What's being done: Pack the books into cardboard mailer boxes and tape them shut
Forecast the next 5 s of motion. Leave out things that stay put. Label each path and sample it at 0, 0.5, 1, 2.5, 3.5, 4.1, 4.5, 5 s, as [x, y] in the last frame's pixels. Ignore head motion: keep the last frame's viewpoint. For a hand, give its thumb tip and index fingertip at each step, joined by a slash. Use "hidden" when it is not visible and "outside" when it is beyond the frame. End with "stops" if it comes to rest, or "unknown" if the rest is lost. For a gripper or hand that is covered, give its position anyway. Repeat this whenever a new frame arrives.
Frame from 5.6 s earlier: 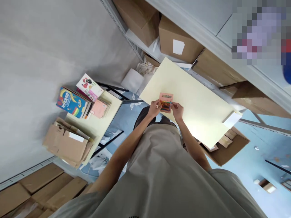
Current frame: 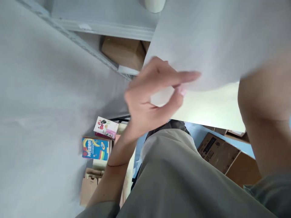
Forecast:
small pink book: [169, 84] [169, 84] [169, 84] [168, 86] [186, 85] [213, 107] stops
white foam wrapping sheet: hidden [219, 97] [201, 104] [195, 104] [195, 104] [195, 104] [198, 106] [193, 105]
left hand: [189, 92]/[204, 89] [228, 111]/[234, 113] [200, 108]/[198, 101] [166, 96]/[165, 92] [181, 90]/[179, 93] [207, 109]/[205, 112] [206, 109]/[203, 110] [204, 108]/[203, 109]

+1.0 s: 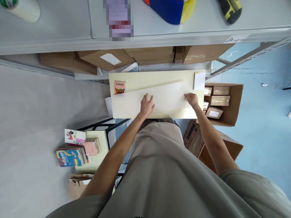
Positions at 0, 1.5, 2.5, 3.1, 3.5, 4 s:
small pink book: [120, 88] [116, 88] [122, 85] [167, 100] [170, 101] [167, 101]
white foam wrapping sheet: [152, 101] [146, 102] [146, 102] [146, 102] [150, 103] [143, 104]
left hand: [154, 105]/[153, 97] [122, 98]/[121, 94] [127, 91]/[128, 93] [165, 103]/[164, 106] [166, 103]/[164, 104] [164, 102]/[163, 104]

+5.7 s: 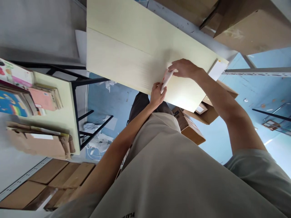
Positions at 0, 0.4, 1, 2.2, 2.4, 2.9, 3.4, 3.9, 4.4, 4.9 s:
small pink book: [167, 78] [158, 77] stops
yellow and black utility knife: hidden hidden hidden outside outside [171, 81] [155, 70] [153, 69] [152, 70] [152, 72]
left hand: [166, 86]/[164, 85] [155, 86]/[157, 95] [147, 80]/[149, 79] [290, 26]/[268, 34] [165, 63]/[169, 62] [151, 77]/[152, 71] [149, 72]/[153, 63] [148, 72]/[154, 60] stops
right hand: [167, 74]/[167, 72] [159, 66]/[162, 66] [151, 79]/[149, 67] outside outside [170, 85]/[169, 81] [150, 73]/[158, 64] [149, 71]/[157, 62] [149, 73]/[157, 63] [149, 76]/[156, 66]

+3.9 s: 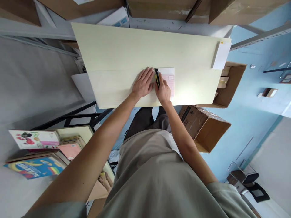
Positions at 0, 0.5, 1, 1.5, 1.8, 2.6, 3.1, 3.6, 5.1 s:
yellow and black utility knife: [157, 79] [157, 80] [157, 82] [157, 87] [158, 90] [159, 96] [160, 102] [160, 109] hidden
left hand: [155, 84]/[156, 70] [155, 84]/[156, 70] [155, 83]/[156, 70] [156, 84]/[156, 70] [156, 83]/[156, 71] [155, 84]/[156, 71] [154, 84]/[156, 71] [155, 85]/[156, 71] [181, 67]/[182, 69]
right hand: [155, 82]/[159, 70] [155, 84]/[159, 71] [157, 87]/[159, 75] [157, 92]/[160, 78] [158, 94]/[160, 81] [157, 101]/[160, 90] [160, 107]/[161, 97] [161, 114]/[160, 104] outside

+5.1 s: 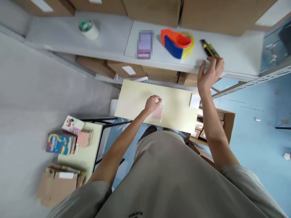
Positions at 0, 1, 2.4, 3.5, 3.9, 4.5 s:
small pink book: [157, 113] [162, 112] [160, 93] [162, 96] [163, 99] [147, 103]
left hand: [160, 101]/[161, 101] [160, 115]/[160, 111] [154, 93]/[153, 96] [155, 97]/[154, 95] [165, 109]/[164, 102] [145, 105]/[145, 110]
right hand: [202, 66]/[202, 64] [163, 114]/[165, 114] [163, 96]/[170, 92] [169, 96]/[168, 104] [162, 101]/[159, 106] [151, 106]/[152, 102]

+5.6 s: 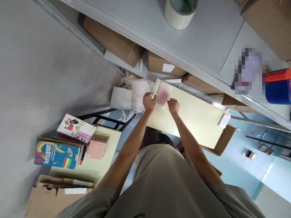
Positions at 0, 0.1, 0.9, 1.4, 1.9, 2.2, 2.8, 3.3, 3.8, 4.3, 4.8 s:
brown cardboard mailer box: [59, 200] [59, 200] [59, 200] [73, 208] [62, 214] outside outside [200, 184] [202, 136] [201, 125] [202, 126]
left hand: [154, 96]/[154, 93] [151, 99]/[153, 98] [120, 173]/[121, 170] [97, 189]/[86, 193] [83, 209]/[81, 197] outside outside/[83, 214] [169, 177]/[162, 159] [177, 129]/[178, 120] [183, 116]/[184, 110] [188, 119]/[182, 113]
right hand: [168, 101]/[168, 99] [169, 103]/[169, 102] [141, 157]/[142, 147] [91, 201]/[100, 183] outside/[84, 200] outside/[73, 207] [137, 214]/[143, 187] [221, 186]/[215, 173] [217, 145]/[211, 137] [212, 133]/[205, 130] [212, 129]/[205, 124]

